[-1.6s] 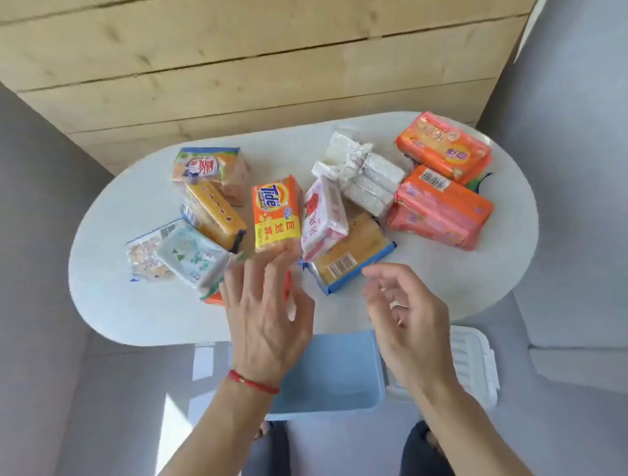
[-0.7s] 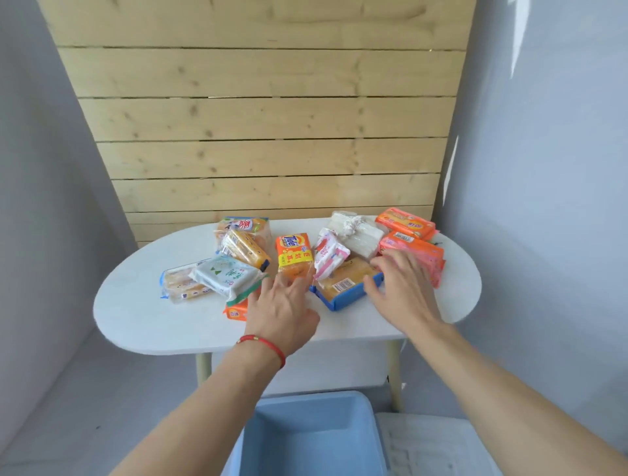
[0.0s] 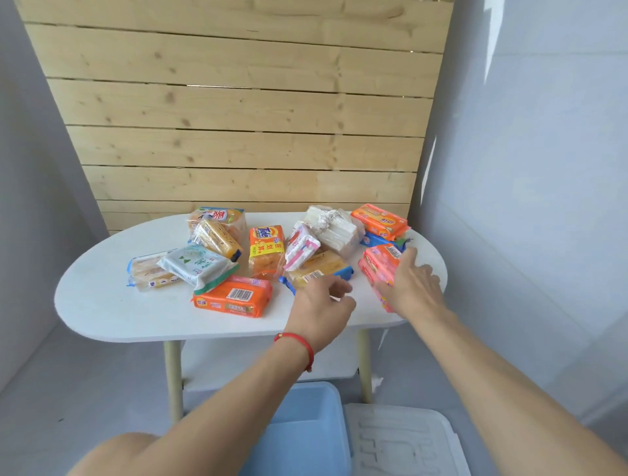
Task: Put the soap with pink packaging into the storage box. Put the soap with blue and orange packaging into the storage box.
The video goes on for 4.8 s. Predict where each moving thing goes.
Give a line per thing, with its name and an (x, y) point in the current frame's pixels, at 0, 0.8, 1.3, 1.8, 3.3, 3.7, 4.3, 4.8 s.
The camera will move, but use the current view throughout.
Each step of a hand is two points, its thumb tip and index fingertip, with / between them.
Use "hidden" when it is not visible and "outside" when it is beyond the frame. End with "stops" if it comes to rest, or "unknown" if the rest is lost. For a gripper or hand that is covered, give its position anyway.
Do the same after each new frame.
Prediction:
orange and pink soap pack: (385, 262) (288, 432) outside outside outside stops
orange and pink soap pack: (374, 280) (214, 470) outside outside outside outside stops
orange soap pack with pink side: (380, 221) (380, 221) (380, 221) (380, 221) (380, 221) (380, 221) (378, 221) (385, 248)
blue and green wrapped yellow soap: (385, 240) (385, 240) (385, 240) (385, 240) (385, 240) (385, 240) (381, 244) (381, 269)
left hand: (346, 300)/(351, 292) (231, 439)/(220, 460) (235, 458)/outside (215, 460)/outside outside/(204, 458) (251, 428)/(260, 415) (310, 285)/(323, 269) (339, 308)/(347, 304)
right hand: (377, 284)/(411, 257) (276, 461)/(306, 439) outside/(277, 472) outside outside/(257, 462) (279, 422)/(260, 436) (367, 253)/(384, 219) (378, 268)/(400, 251)

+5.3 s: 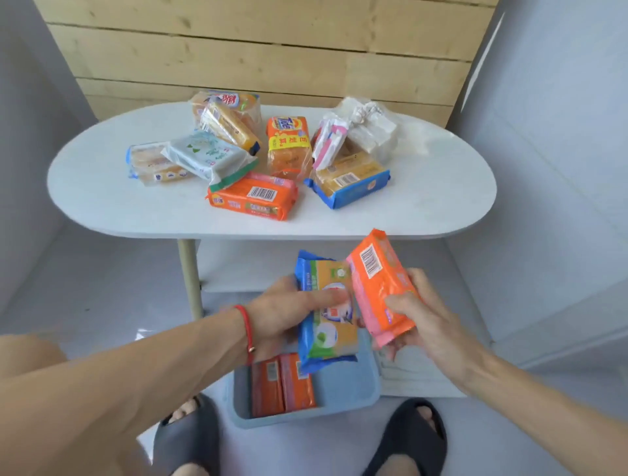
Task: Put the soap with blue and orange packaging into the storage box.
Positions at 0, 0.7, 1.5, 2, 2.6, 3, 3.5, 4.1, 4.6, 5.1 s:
orange soap pack with pink side: (381, 287) (322, 375) (307, 378) stops
blue and green wrapped yellow soap: (326, 312) (234, 373) (270, 347) (271, 356) (261, 357) (263, 350) (262, 357) (265, 349) (270, 371) (263, 388)
left hand: (345, 299)/(347, 295) (250, 357)/(231, 362) (271, 360)/(269, 336) (233, 369)/(229, 355) (235, 369)/(230, 351) (236, 369)/(231, 349) (236, 370)/(231, 347) (236, 369)/(232, 347) (235, 368)/(232, 349) (239, 371)/(236, 351)
right hand: (381, 296)/(380, 286) (328, 383)/(326, 385) (268, 359)/(267, 336) (309, 378)/(301, 361) (306, 370)/(281, 344) (305, 365)/(280, 337) (317, 375)/(279, 346) (311, 374)/(278, 343) (278, 380)/(278, 370) (272, 402)/(272, 383)

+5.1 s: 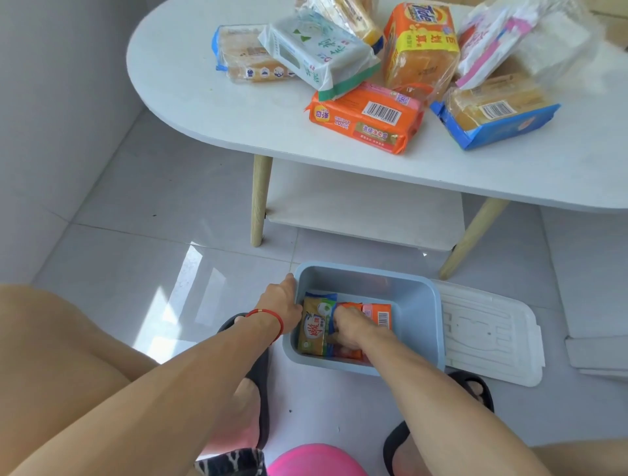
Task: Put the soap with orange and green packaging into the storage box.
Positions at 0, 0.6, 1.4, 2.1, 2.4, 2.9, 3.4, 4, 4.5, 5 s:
bright orange soap pack with barcode: (366, 117) (366, 117) (349, 280) (324, 287) (324, 287) (334, 290) stops
white and green soap pack: (319, 52) (319, 52) (318, 73) (319, 82) (319, 81) (320, 83) (328, 121) (391, 290) (370, 291) (375, 298)
left hand: (302, 305)/(300, 285) (329, 186)/(338, 175) (320, 152)/(344, 105) (332, 189)/(337, 132) (331, 189)/(336, 133) (326, 173)/(330, 136) (324, 145)/(308, 107) (326, 296)/(325, 273) (302, 310)/(307, 297) (303, 314)/(311, 296)
right hand: (326, 339)/(326, 321) (364, 162)/(373, 179) (378, 293)/(368, 266) (354, 317)/(331, 286) (335, 314)/(323, 286) (324, 245)/(319, 256) (350, 133)/(352, 142) (408, 303)/(395, 286) (392, 307)/(378, 286) (399, 315)/(383, 290)

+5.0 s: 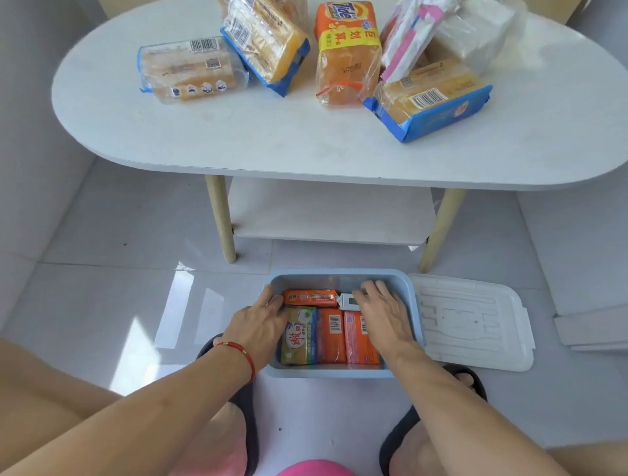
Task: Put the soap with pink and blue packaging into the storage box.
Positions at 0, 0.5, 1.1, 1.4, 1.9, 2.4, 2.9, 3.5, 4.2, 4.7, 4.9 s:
white and pink rose soap pack: (412, 37) (412, 37) (410, 31) (412, 16) (430, 85) (437, 172) (516, 186) (409, 316) (365, 335) (357, 341) (357, 343)
transparent soap pack with light blue end: (191, 70) (191, 70) (191, 70) (182, 68) (246, 108) (267, 104) (259, 121) stops
yellow soap in blue-sided wrapper: (429, 98) (429, 98) (429, 98) (429, 98) (429, 98) (429, 98) (464, 86) (329, 339) (325, 337) (323, 341) (326, 342)
left hand: (276, 328)/(284, 308) (336, 208)/(343, 196) (368, 63)/(353, 51) (223, 58)/(201, 42) (271, 82)/(232, 108) (300, 99)/(263, 99) (443, 112)/(419, 74) (350, 348)/(326, 317) (348, 339)/(313, 294) (312, 344)/(311, 306) (325, 337)/(312, 305)
right hand: (379, 316)/(360, 292) (342, 255)/(335, 263) (399, 3)/outside outside/(432, 30) (442, 101)/(410, 81) (451, 165)/(421, 163) (533, 169)/(521, 184) (405, 308)/(412, 312) (379, 338)/(378, 326) (366, 347)/(364, 343) (366, 332)/(360, 330)

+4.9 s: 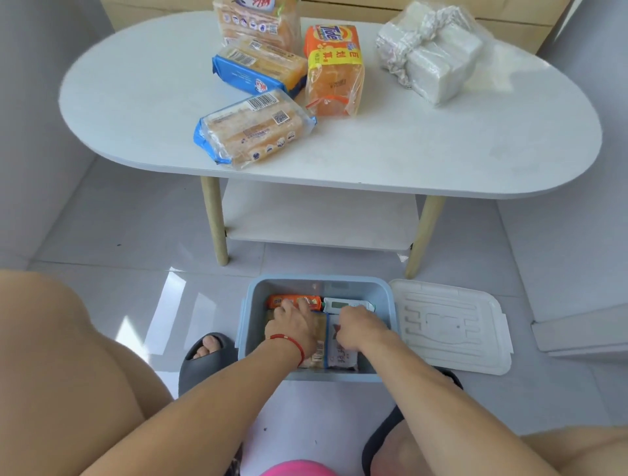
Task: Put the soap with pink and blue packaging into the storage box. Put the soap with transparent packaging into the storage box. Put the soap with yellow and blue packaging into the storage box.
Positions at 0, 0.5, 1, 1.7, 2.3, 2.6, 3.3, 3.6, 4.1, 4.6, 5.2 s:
transparent soap pack with light blue end: (254, 128) (264, 122) (308, 149) (385, 302) (367, 353) (360, 349) (362, 327) (366, 336) (364, 343) stops
orange Tide soap pack: (334, 69) (334, 69) (334, 69) (334, 69) (334, 69) (334, 69) (334, 69) (334, 69) (334, 69) (329, 65) (339, 88)
yellow soap in blue-sided wrapper: (260, 68) (260, 68) (260, 68) (260, 68) (260, 68) (260, 68) (260, 68) (260, 68) (260, 68) (261, 68) (249, 91)
left hand: (310, 336)/(299, 305) (252, 128)/(239, 94) (322, 171)/(272, 127) (311, 311)/(319, 306) (282, 349)/(279, 344) (282, 349)/(277, 342) (286, 351)/(279, 346) (290, 350)/(281, 346) (303, 294)/(311, 284) (269, 90)/(273, 62) (275, 85)/(257, 74)
right hand: (349, 332)/(344, 330) (299, 212)/(288, 208) (326, 172)/(309, 193) (386, 300)/(392, 303) (367, 333)/(364, 326) (365, 333)/(360, 321) (347, 357)/(356, 336) (349, 354)/(353, 356) (345, 294)/(334, 285) (334, 53)/(334, 24) (328, 91)/(356, 49)

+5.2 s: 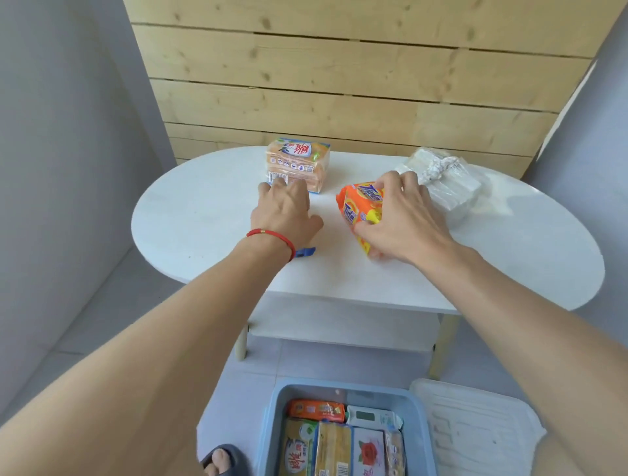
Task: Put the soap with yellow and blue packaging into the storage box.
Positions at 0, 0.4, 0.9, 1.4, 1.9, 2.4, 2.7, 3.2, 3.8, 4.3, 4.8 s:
orange Tide soap pack: (365, 214) (359, 213) (387, 217) (376, 441) (337, 449) (341, 460) stops
clear soap multipack with green and blue label: (297, 163) (307, 164) (339, 120) (303, 444) (300, 456) outside stops
yellow soap in blue-sided wrapper: (290, 218) (290, 226) (290, 226) (290, 226) (290, 226) (290, 226) (290, 232) (328, 317) (331, 398) (319, 402) (326, 431)
left hand: (313, 214)/(298, 205) (293, 176)/(307, 142) (354, 154)/(307, 111) (339, 428)/(294, 416) (315, 452)/(296, 418) (286, 262)/(268, 262) (289, 233)/(272, 232) (347, 323)/(312, 310) (311, 404)/(325, 376) (330, 443)/(341, 404) (368, 341)/(376, 347)
right hand: (359, 222)/(381, 190) (357, 218)/(382, 178) (387, 216)/(395, 211) (363, 435)/(385, 421) (332, 454)/(340, 437) (320, 286)/(306, 279) (317, 278)/(299, 238) (361, 351)/(339, 349) (406, 389)/(391, 385) (396, 367)/(374, 363) (419, 287)/(397, 288)

